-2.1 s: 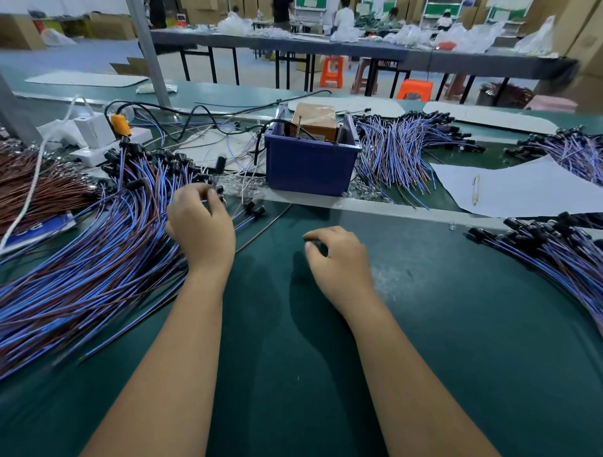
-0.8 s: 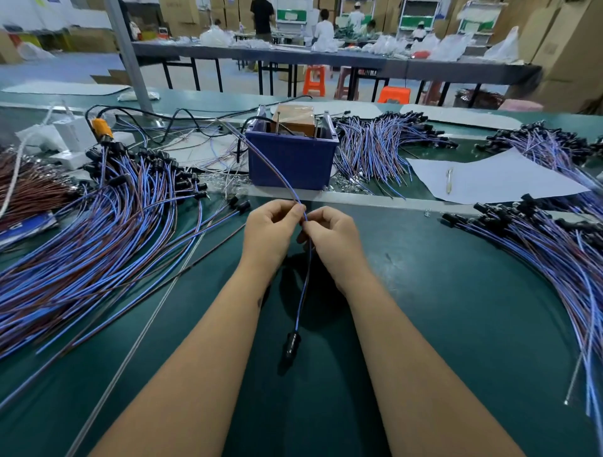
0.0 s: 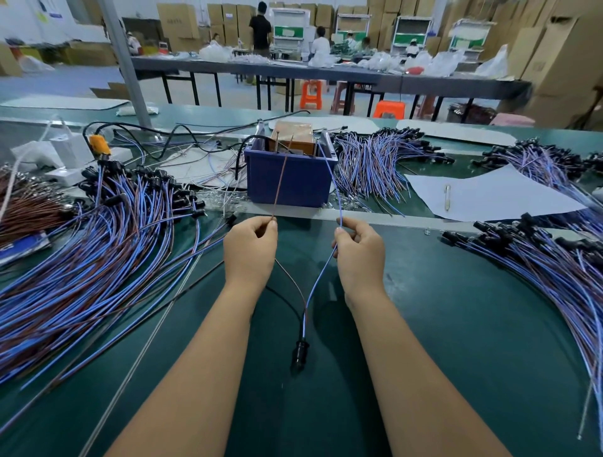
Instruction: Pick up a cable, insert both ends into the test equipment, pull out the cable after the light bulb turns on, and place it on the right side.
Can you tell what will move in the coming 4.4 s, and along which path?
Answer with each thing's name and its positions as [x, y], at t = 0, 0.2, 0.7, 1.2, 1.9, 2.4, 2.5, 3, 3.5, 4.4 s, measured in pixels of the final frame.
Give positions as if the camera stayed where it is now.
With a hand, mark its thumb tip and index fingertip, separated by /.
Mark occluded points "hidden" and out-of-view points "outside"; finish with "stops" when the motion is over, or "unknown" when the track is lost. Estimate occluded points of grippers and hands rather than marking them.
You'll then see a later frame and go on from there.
blue and brown cable with bulb socket: [334, 249] [334, 250] [337, 250] [329, 251] [328, 254] [326, 256] [326, 256] [326, 258] [325, 258] [295, 264]
left hand: [271, 220]/[279, 222] [268, 221]/[278, 229] [255, 219]/[265, 222] [243, 216]/[254, 218] [258, 220]/[267, 222] [265, 221]/[274, 225] [265, 222]/[274, 226] [268, 225]/[278, 232] [268, 224]/[279, 231] [289, 218]/[294, 222]
right hand: [340, 229]/[335, 219] [339, 231]/[333, 221] [346, 233]/[340, 223] [334, 237]/[325, 225] [333, 238]/[322, 226] [331, 240]/[319, 227] [329, 239]/[318, 227] [329, 239]/[317, 226] [329, 240]/[318, 227] [302, 244]/[289, 221]

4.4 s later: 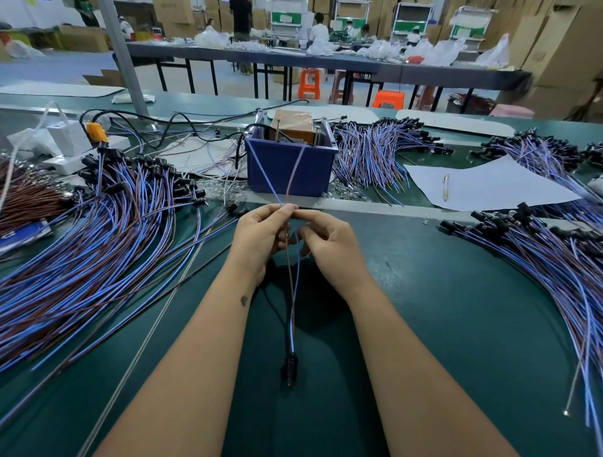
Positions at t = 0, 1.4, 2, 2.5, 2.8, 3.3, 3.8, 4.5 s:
blue and brown cable with bulb socket: [298, 250] [467, 292] [556, 298] [536, 293] stops
blue and brown cable with bulb socket: hidden [182, 263] [182, 263] [182, 263] [190, 262] [226, 242] [266, 255] [344, 203]
left hand: [290, 207]/[296, 211] [333, 265]/[350, 269] [333, 261]/[349, 265] [260, 233]/[271, 218] [242, 236]/[243, 223] [294, 201]/[307, 192] [358, 253]/[375, 245] [360, 246]/[369, 250]
right hand: [303, 233]/[290, 210] [445, 245]/[446, 253] [501, 257]/[513, 234] [323, 243]/[312, 236] [318, 243]/[311, 238] [313, 219]/[295, 221] [352, 204]/[328, 209] [349, 195]/[315, 204]

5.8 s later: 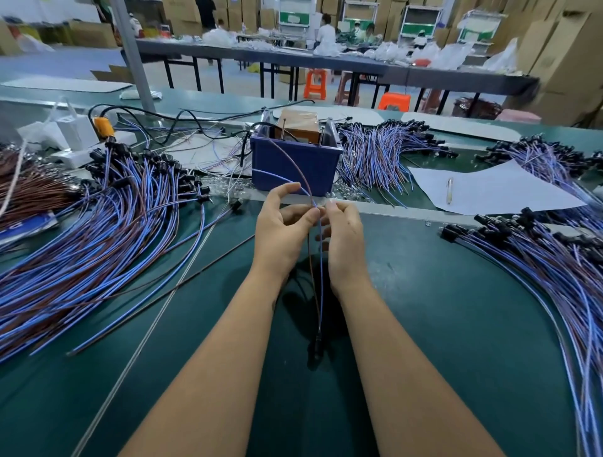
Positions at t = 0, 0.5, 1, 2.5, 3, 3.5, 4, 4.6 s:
blue and brown cable with bulb socket: [318, 226] [328, 240] [340, 235] [331, 236] [331, 236] [307, 244] [294, 224] [294, 213]
left hand: [319, 211]/[303, 188] [312, 220]/[312, 206] [276, 211]/[272, 197] [282, 220]/[287, 208] [283, 218]/[286, 206] [299, 203]/[312, 214] [271, 194]/[270, 202] [278, 201]/[267, 203]
right hand: [327, 204]/[320, 213] [326, 212]/[325, 213] [349, 215]/[343, 214] [335, 216]/[328, 209] [336, 216]/[329, 210] [304, 220]/[299, 207] [282, 244]/[286, 197] [290, 225]/[289, 205]

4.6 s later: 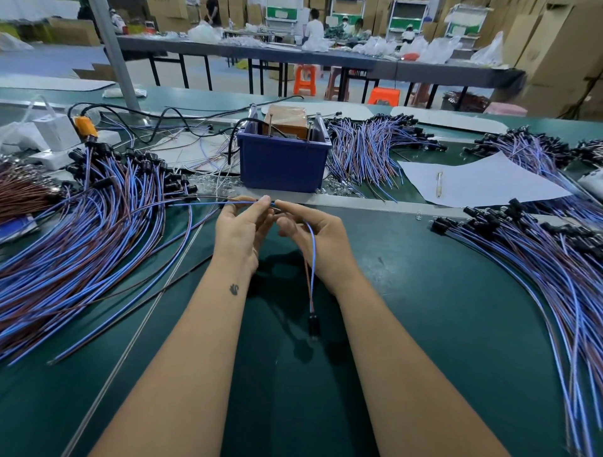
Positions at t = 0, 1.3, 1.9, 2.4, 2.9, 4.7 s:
blue and brown cable with bulb socket: [283, 209] [544, 304] [528, 290] stops
blue and brown cable with bulb socket: [153, 253] [153, 253] [153, 253] [153, 253] [167, 265] [306, 222]
left hand: [266, 198]/[255, 200] [356, 264]/[372, 267] [279, 225]/[288, 217] [234, 233]/[246, 216] [219, 236]/[224, 218] [363, 244]/[393, 234]
right hand: [279, 222]/[278, 202] [531, 267]/[529, 267] [317, 237]/[317, 223] [300, 245]/[295, 238] [300, 245]/[294, 241] [334, 228]/[331, 223]

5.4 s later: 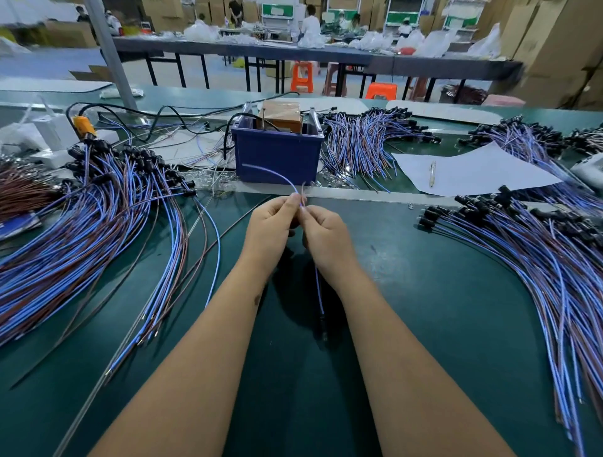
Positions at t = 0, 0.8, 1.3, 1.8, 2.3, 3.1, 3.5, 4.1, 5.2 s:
blue and brown cable with bulb socket: [306, 221] [303, 238] [269, 235] [271, 237] [267, 237] [265, 234] [266, 236] [266, 238] [262, 233]
left hand: [295, 197]/[309, 203] [304, 213]/[309, 211] [260, 197]/[262, 188] [269, 202]/[272, 191] [261, 198]/[264, 189] [256, 196]/[257, 186] [256, 196]/[259, 186] [255, 195]/[257, 186] [253, 191]/[252, 181]
right hand: [297, 206]/[287, 222] [321, 203]/[316, 209] [320, 198]/[316, 197] [309, 197]/[305, 197] [306, 200]/[303, 199] [316, 196]/[310, 195] [317, 197]/[310, 198] [308, 198]/[302, 199] [304, 201]/[299, 201]

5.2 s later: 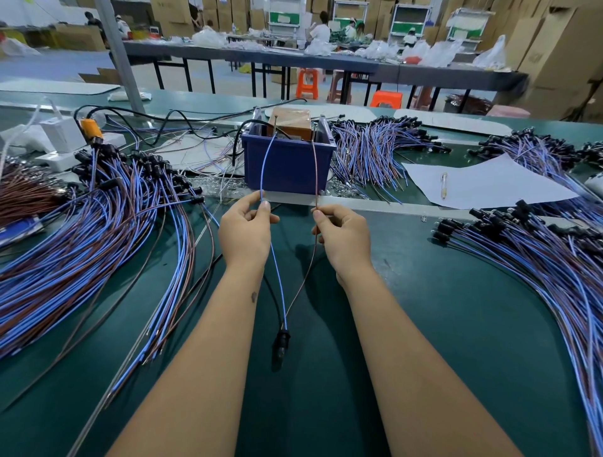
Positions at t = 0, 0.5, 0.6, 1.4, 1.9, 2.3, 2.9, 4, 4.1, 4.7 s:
blue and brown cable with bulb socket: [272, 245] [298, 250] [296, 261] [270, 233] [278, 227] [275, 229] [273, 232] [273, 239] stops
left hand: [263, 200]/[262, 189] [291, 206]/[294, 199] [290, 211]/[295, 210] [259, 189]/[264, 187] [276, 195]/[279, 195] [273, 199]/[278, 197] [271, 201]/[278, 201] [275, 207]/[282, 212] stops
right hand: [315, 212]/[310, 211] [333, 209]/[326, 211] [334, 211]/[327, 213] [345, 206]/[337, 203] [333, 198]/[324, 195] [331, 200]/[322, 196] stops

